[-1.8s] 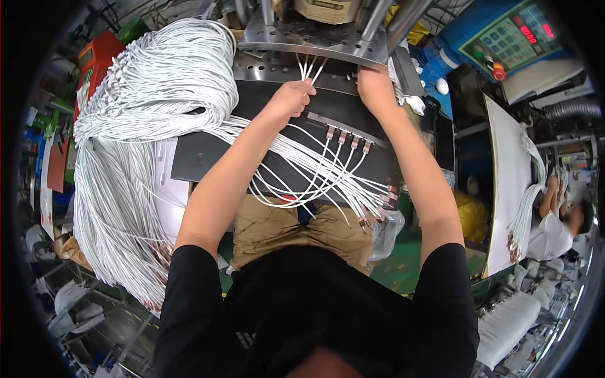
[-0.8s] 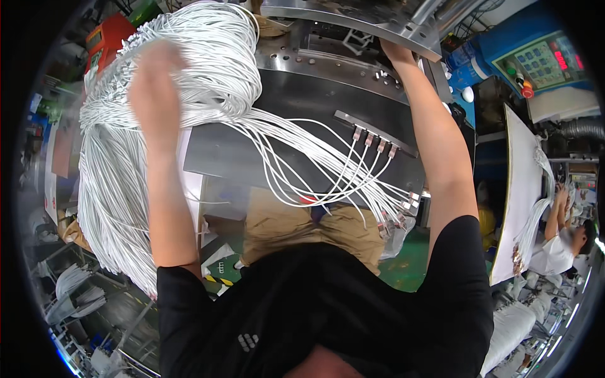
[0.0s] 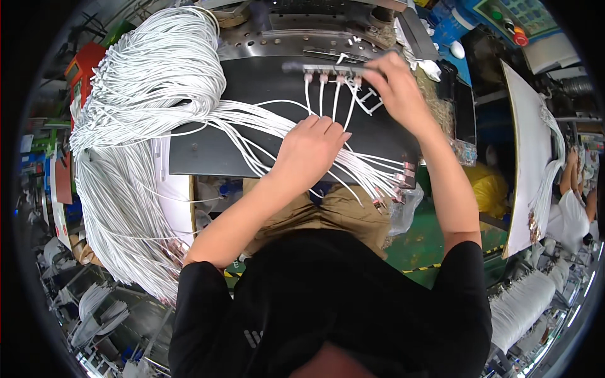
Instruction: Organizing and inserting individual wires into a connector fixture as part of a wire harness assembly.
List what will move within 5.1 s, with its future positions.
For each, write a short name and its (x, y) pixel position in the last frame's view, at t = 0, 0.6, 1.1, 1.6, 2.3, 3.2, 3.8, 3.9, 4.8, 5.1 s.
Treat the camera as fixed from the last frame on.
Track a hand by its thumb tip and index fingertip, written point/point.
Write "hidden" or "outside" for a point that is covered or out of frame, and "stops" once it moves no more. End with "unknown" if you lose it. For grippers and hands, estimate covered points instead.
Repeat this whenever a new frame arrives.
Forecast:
metal connector fixture bar: (329, 69) hidden hidden hidden outside hidden hidden hidden hidden hidden
metal connector fixture bar: (346, 58) (364, 63) stops
bunch of four white cables: (326, 118) (304, 50) (312, 46) (309, 48) (306, 62) stops
loose bundle of white cables: (345, 159) (345, 159) (345, 159) (345, 159) (345, 159) (345, 159) (345, 159) (345, 159) (308, 103) (346, 126)
white plastic molding runner: (364, 96) (364, 96) (364, 96) (364, 96) (364, 96) (364, 96) (364, 96) (355, 86) hidden hidden
left hand: (342, 140)/(334, 138) (331, 31)/(318, 39) (331, 24)/(328, 28) (302, 17)/(299, 2) (258, 198)/(266, 212) (231, 182)/(237, 187) (276, 170)/(276, 130) (312, 162)/(328, 124) (250, 101)/(248, 90) (347, 133)/(347, 118)
right hand: (367, 77)/(365, 66) outside outside (309, 19)/(311, 5) (427, 187)/(422, 192) (374, 214)/(368, 204) (398, 127)/(400, 110) (356, 98)/(365, 77) (411, 202)/(415, 201) (373, 139)/(386, 107)

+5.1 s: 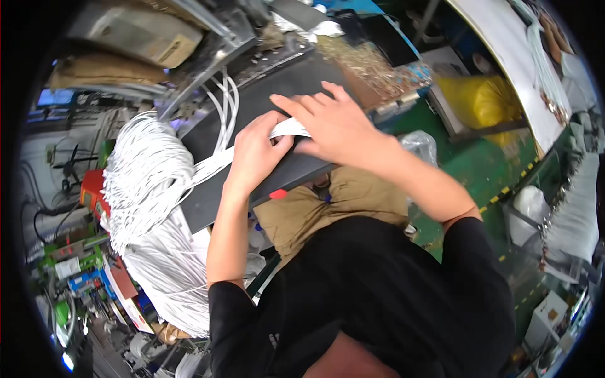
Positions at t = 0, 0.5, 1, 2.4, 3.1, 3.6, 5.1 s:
metal connector fixture bar: (276, 65) (276, 65) (276, 65) (272, 77) (269, 86) (270, 88) (277, 98)
bunch of four white cables: hidden (225, 110) (261, 181) (270, 144) (275, 146) (275, 146) (281, 154)
loose bundle of white cables: (288, 129) (303, 144) stops
left hand: (285, 135)/(280, 123) (204, 141)/(207, 142) (285, 152)/(290, 168) (289, 103)/(291, 105) (290, 106)/(290, 111) (291, 103)/(293, 109) (244, 101)/(243, 106)
right hand: (307, 126)/(295, 95) (292, 102)/(277, 89) (304, 106)/(298, 97) (290, 73)/(286, 77) (293, 89)/(286, 84) (291, 94)/(283, 84) (294, 84)/(296, 74)

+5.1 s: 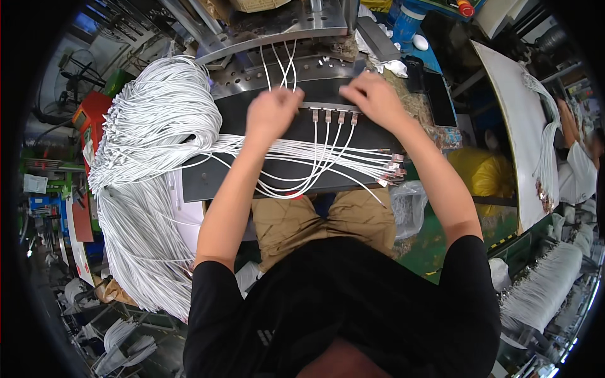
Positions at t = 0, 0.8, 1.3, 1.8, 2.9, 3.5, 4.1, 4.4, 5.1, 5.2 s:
metal connector fixture bar: (333, 107) (330, 108) (330, 108) (299, 83) hidden (271, 36) hidden hidden hidden hidden
bunch of four white cables: (282, 80) (223, 62) hidden hidden hidden hidden hidden hidden hidden hidden
bunch of four white cables: (324, 161) (324, 161) (316, 166) (307, 136) (285, 82) (283, 87) stops
left hand: (300, 94)/(293, 99) (157, 80)/(172, 81) (305, 172)/(299, 170) (326, 152)/(317, 153) (277, 49)/(271, 38) (272, 205)/(285, 218) (240, 192)/(250, 195) (246, 190)/(256, 191) (331, 185)/(317, 162) (346, 165)/(336, 143)
right hand: (348, 101)/(352, 93) (315, 22)/(316, 13) (347, 87)/(346, 70) (336, 79)/(334, 72) (284, 46)/(286, 33) (460, 132)/(446, 138) (366, 180)/(365, 184) (367, 176)/(365, 184) (344, 115)/(343, 106) (331, 89)/(331, 79)

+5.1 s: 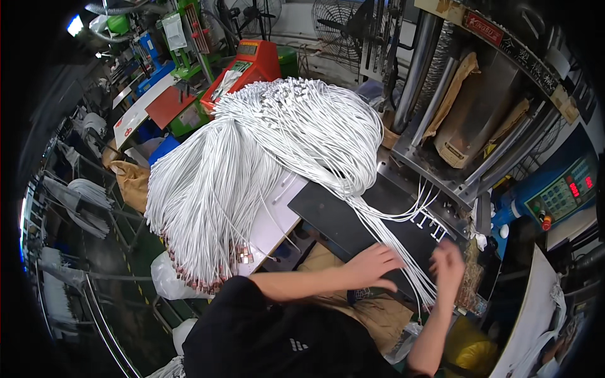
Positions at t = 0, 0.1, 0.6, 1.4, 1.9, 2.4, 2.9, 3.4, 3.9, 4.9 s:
bunch of four white cables: hidden hidden hidden hidden (420, 227) (424, 225) (430, 223) (402, 261) (406, 246) (410, 256)
loose bundle of white cables: (395, 248) (395, 248) (404, 247) (421, 260) (397, 264) stops
white plastic molding runner: (429, 224) (427, 223) (467, 336) hidden hidden hidden hidden hidden hidden hidden
left hand: (394, 286)/(399, 265) (411, 280)/(419, 263) (359, 211)/(373, 203) (424, 266)/(428, 259) (389, 208)/(385, 209) (405, 216)/(401, 211) (398, 206)/(392, 204) (407, 261)/(405, 269) (423, 221)/(424, 225) (430, 248)/(426, 252)
right hand: (437, 250)/(438, 243) (439, 227)/(443, 220) (474, 335)/(471, 332) (431, 274)/(448, 259) (424, 254)/(431, 240) (424, 245)/(429, 235) (433, 249)/(438, 241) (449, 243)/(454, 232) (438, 242)/(441, 231) (447, 237)/(439, 231)

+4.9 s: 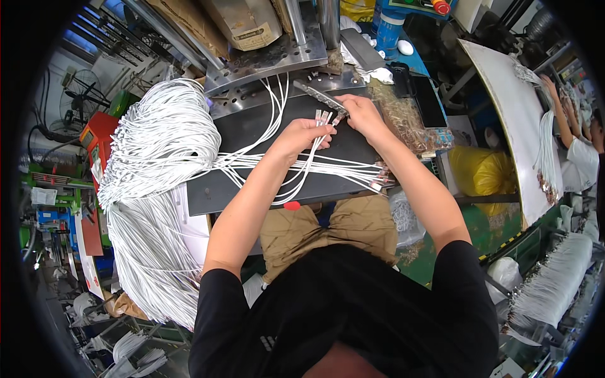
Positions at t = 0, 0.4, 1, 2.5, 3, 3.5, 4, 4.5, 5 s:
metal connector fixture bar: (321, 97) (322, 99) (329, 100) (332, 110) (328, 117) (326, 118) (326, 118) (309, 104) hidden
metal connector fixture bar: hidden hidden hidden (269, 54) (269, 54) (287, 70) (304, 87) (317, 91) (317, 91)
bunch of four white cables: (277, 109) (277, 109) (277, 109) (277, 109) (277, 109) (264, 102) hidden hidden hidden
bunch of four white cables: (311, 156) (308, 159) (306, 156) (315, 163) (321, 166) (321, 166) (321, 166) (307, 143) (271, 85)
white plastic molding runner: hidden hidden hidden hidden hidden hidden (304, 93) (312, 102) (312, 102)
left hand: (332, 127)/(334, 133) (327, 124)/(327, 131) (319, 120)/(321, 127) (318, 127)/(316, 137) (294, 106)/(287, 110) (279, 98)/(286, 110) (192, 139)/(196, 154) (327, 159)/(322, 153) (290, 84)/(285, 92)
right hand: (343, 101)/(333, 103) (338, 109)/(333, 104) (342, 112)/(339, 106) (342, 124)/(345, 114) (340, 101)/(342, 91) (288, 37)/(290, 31) (320, 78)/(322, 66) (338, 101)/(337, 93) (293, 28)/(298, 24)

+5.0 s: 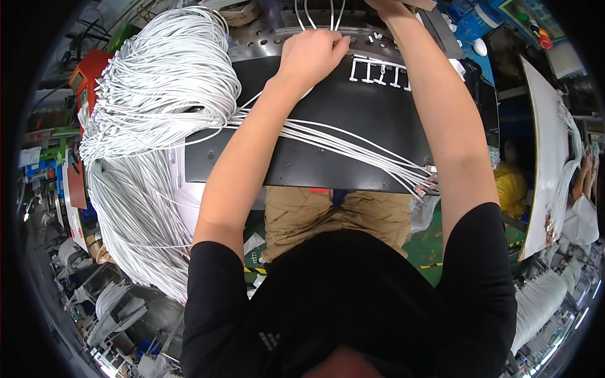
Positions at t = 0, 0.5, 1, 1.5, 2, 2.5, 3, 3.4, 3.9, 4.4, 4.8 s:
bunch of four white cables: (320, 33) (325, 50) (330, 47) (325, 55) stops
bunch of four white cables: hidden hidden hidden hidden hidden hidden hidden hidden (373, 133) (350, 108) (354, 153)
loose bundle of white cables: (345, 146) (345, 146) (345, 146) (345, 146) (345, 146) (345, 146) (345, 146) (354, 145) (401, 170) stops
white plastic molding runner: (381, 73) (381, 73) (381, 73) (381, 73) (381, 73) (381, 73) (381, 73) (468, 172) hidden hidden hidden
left hand: (346, 39)/(335, 46) (309, 25)/(302, 8) (321, 15)/outside (280, 210)/(292, 221) (252, 183)/(262, 185) (263, 172)/(278, 179) (347, 211)/(352, 202) (253, 119)/(263, 107) (352, 126)/(343, 123) (340, 89)/(320, 98) (372, 151)/(373, 163)
right hand: outside (327, 18)/outside (340, 16)/(346, 4) (472, 180)/(463, 188) (402, 189)/(394, 192) (405, 191)/(401, 183) (388, 150)/(382, 133) (485, 167)/(479, 162) (446, 182)/(456, 173) (394, 122)/(391, 107) (410, 100)/(408, 80)

